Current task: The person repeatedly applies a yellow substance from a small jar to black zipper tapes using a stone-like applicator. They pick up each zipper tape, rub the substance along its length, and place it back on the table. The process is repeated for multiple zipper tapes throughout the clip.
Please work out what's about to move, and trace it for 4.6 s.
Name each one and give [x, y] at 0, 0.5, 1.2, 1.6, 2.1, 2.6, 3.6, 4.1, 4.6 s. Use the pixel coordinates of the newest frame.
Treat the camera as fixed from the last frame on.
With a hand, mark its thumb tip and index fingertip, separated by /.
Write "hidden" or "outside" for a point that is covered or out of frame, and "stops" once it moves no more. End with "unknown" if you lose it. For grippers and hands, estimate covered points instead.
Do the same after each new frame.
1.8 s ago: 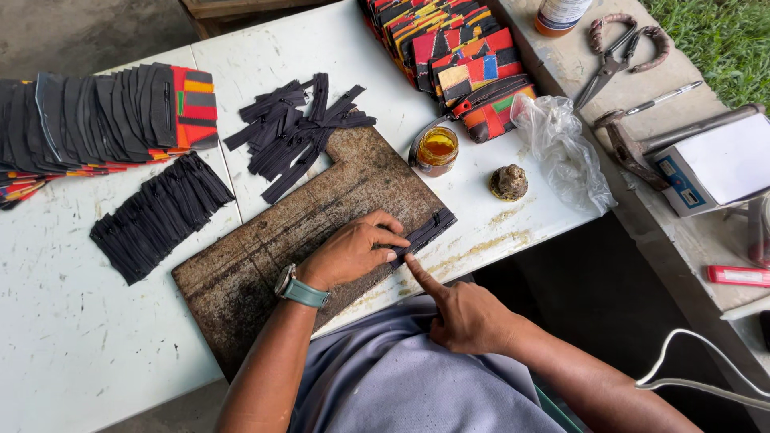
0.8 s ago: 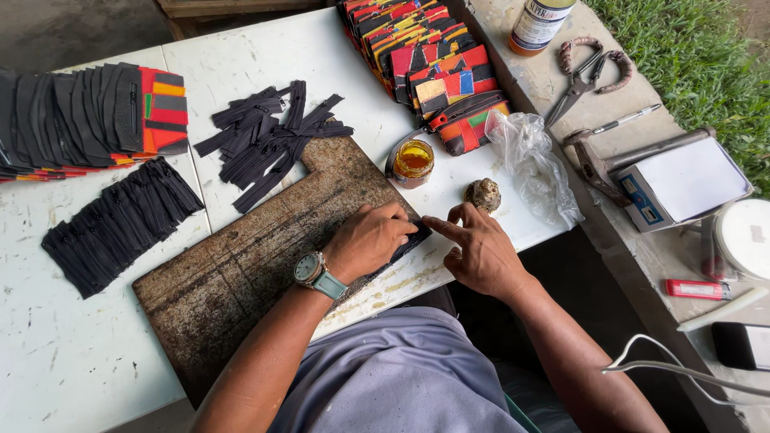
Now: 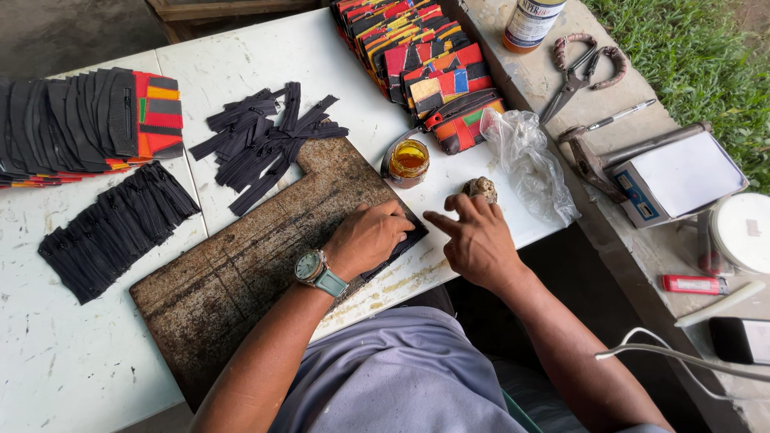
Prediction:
black zipper tape: [403, 243] [404, 244] [427, 246] [402, 230] [388, 247] stops
left hand: [405, 236]/[410, 230] [407, 236]/[410, 231] [423, 241]/[417, 233] [376, 229]/[367, 215] [367, 264]/[350, 249] [368, 262]/[359, 255] [369, 261]/[360, 256] [368, 262]/[361, 256] [367, 263]/[356, 252]
right hand: [455, 246]/[424, 217] [457, 247]/[426, 217] [436, 270]/[472, 182] [430, 249]/[454, 184] [421, 231]/[435, 179] [427, 171]/[416, 163] [449, 268]/[418, 228] [456, 259]/[437, 228] [437, 167]/[410, 154]

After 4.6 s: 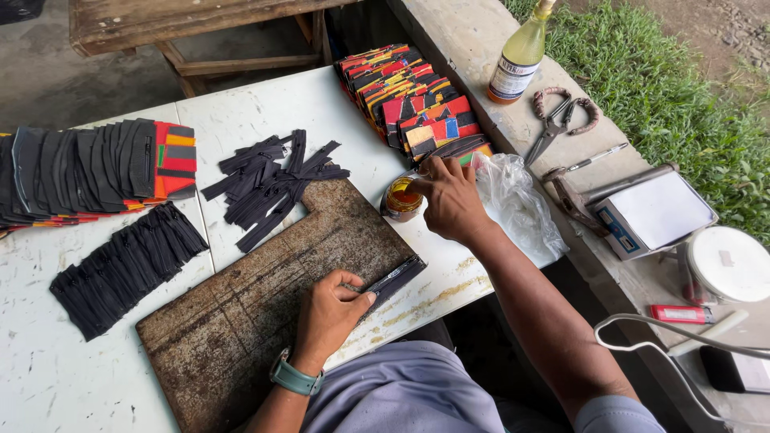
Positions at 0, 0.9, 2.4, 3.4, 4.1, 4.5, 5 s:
left hand: [371, 295]/[360, 285] [377, 293]/[364, 280] [375, 296]/[364, 286] [374, 296]/[362, 286] [373, 296]/[361, 287] [374, 295]/[361, 287] [358, 284]/[344, 278]
right hand: [433, 203]/[408, 191] [452, 228]/[422, 204] [425, 363]/[401, 287] [418, 336]/[403, 282] [409, 319]/[418, 274] [425, 303]/[428, 265] [391, 343]/[383, 305]

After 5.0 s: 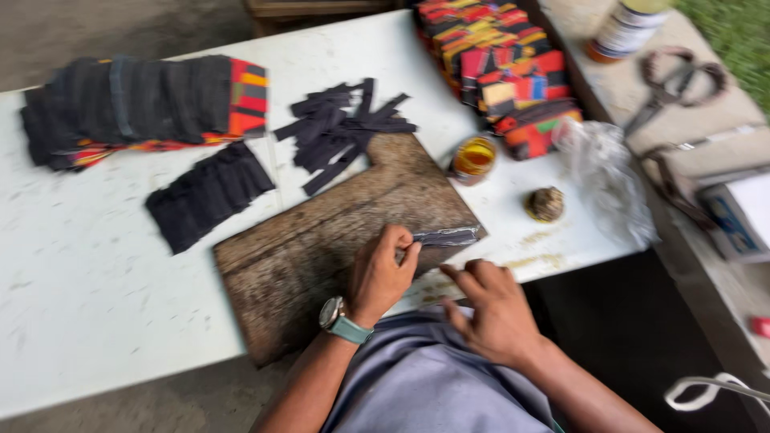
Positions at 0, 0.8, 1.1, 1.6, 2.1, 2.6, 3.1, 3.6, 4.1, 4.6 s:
black zipper tape: [443, 238] [231, 189] [232, 179] [242, 164] [244, 163] hidden hidden hidden hidden hidden
black zipper tape: [331, 172] [331, 172] [331, 172] [331, 172] [331, 172] [343, 153] [337, 152] [446, 236] [455, 237] [456, 237]
left hand: [418, 239]/[405, 231] [205, 176]/[196, 156] [209, 157]/[203, 140] [212, 148]/[211, 133] [214, 143]/[210, 129] [327, 172]/[317, 169] [335, 165]/[325, 153] [448, 237]/[445, 231] [455, 240]/[450, 235] [456, 242]/[450, 235]
right hand: [444, 303]/[441, 264] [474, 273]/[480, 237] [475, 274]/[481, 237] [476, 272]/[482, 237] [472, 272]/[478, 240] [499, 170]/[482, 139] [496, 166]/[465, 158] [530, 198]/[502, 167] [529, 249]/[506, 213] [503, 252]/[479, 219]

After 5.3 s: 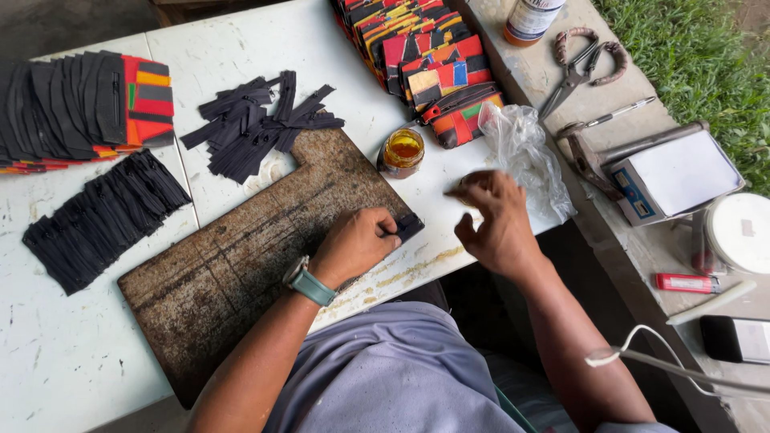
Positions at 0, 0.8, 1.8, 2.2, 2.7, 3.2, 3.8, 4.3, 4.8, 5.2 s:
black zipper tape: [398, 235] [395, 245] [397, 246] [397, 245] [397, 245] [398, 245] [393, 245] [394, 248] [415, 239] [390, 226]
left hand: [402, 242]/[392, 232] [381, 258]/[382, 246] [380, 265]/[388, 247] [379, 262]/[389, 248] [375, 259]/[387, 249] [374, 260]/[386, 247] [380, 243]/[387, 234] [395, 229]/[393, 232] [401, 238]/[399, 228] [356, 235]/[344, 217]
right hand: [463, 228]/[444, 198] [413, 184]/[408, 156] [450, 307]/[436, 222] [441, 312]/[423, 234] [421, 310]/[406, 248] [403, 317]/[385, 267] [404, 313]/[380, 265] [397, 316]/[375, 268] [394, 271]/[441, 181] [421, 236]/[444, 178]

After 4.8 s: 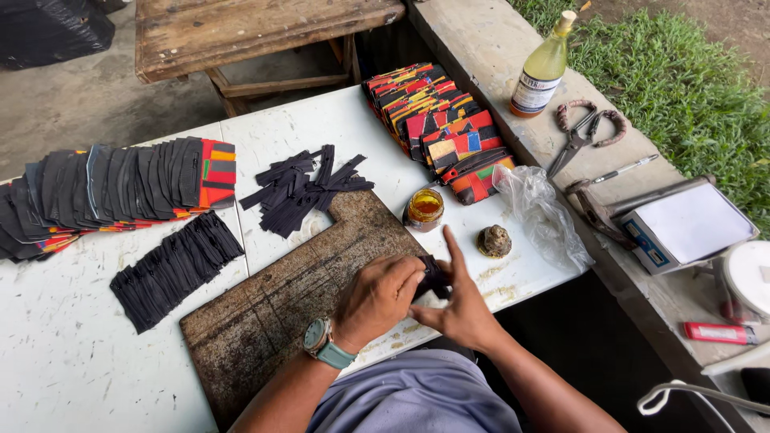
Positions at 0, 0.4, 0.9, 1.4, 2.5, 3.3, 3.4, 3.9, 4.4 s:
black zipper tape: [431, 278] [408, 267] [406, 283] stops
left hand: [417, 275]/[415, 266] [377, 273]/[367, 258] [385, 298]/[372, 281] [389, 294]/[376, 278] stops
right hand: [412, 307]/[451, 224] [436, 275]/[456, 223] [435, 267]/[447, 229] [431, 265]/[450, 224] [433, 218]/[424, 202] [458, 289]/[438, 257] [462, 291]/[445, 260] [442, 319]/[432, 274] [448, 220]/[429, 190]

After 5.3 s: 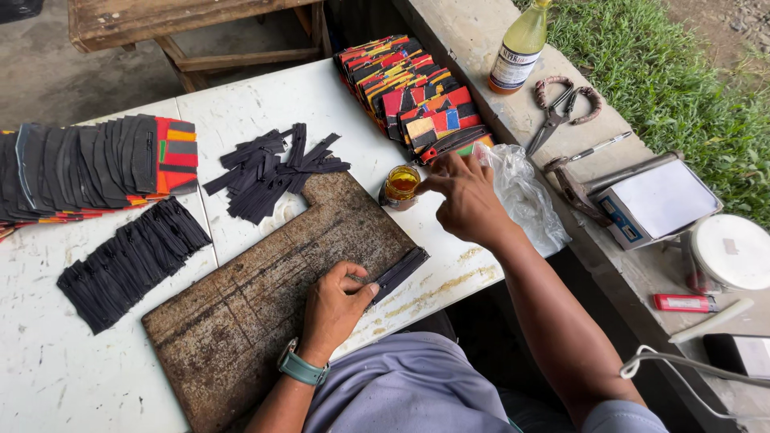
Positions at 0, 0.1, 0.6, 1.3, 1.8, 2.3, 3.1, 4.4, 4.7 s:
black zipper tape: [397, 275] [398, 271] [395, 275] [398, 273] [398, 275] [397, 274] [385, 268] [145, 266] [151, 239]
left hand: [376, 286]/[363, 275] [374, 286]/[361, 275] [375, 286]/[362, 277] [376, 284]/[361, 276] [376, 284]/[363, 276] [374, 283]/[361, 276] [365, 279]/[351, 277] [114, 239]/[105, 224] [124, 219]/[118, 203]
right hand: [450, 208]/[417, 190] [450, 239]/[425, 201] [434, 310]/[428, 251] [395, 342]/[387, 291] [394, 340]/[383, 300] [385, 348]/[374, 305] [393, 362]/[383, 321] [407, 307]/[401, 248] [406, 299]/[399, 245]

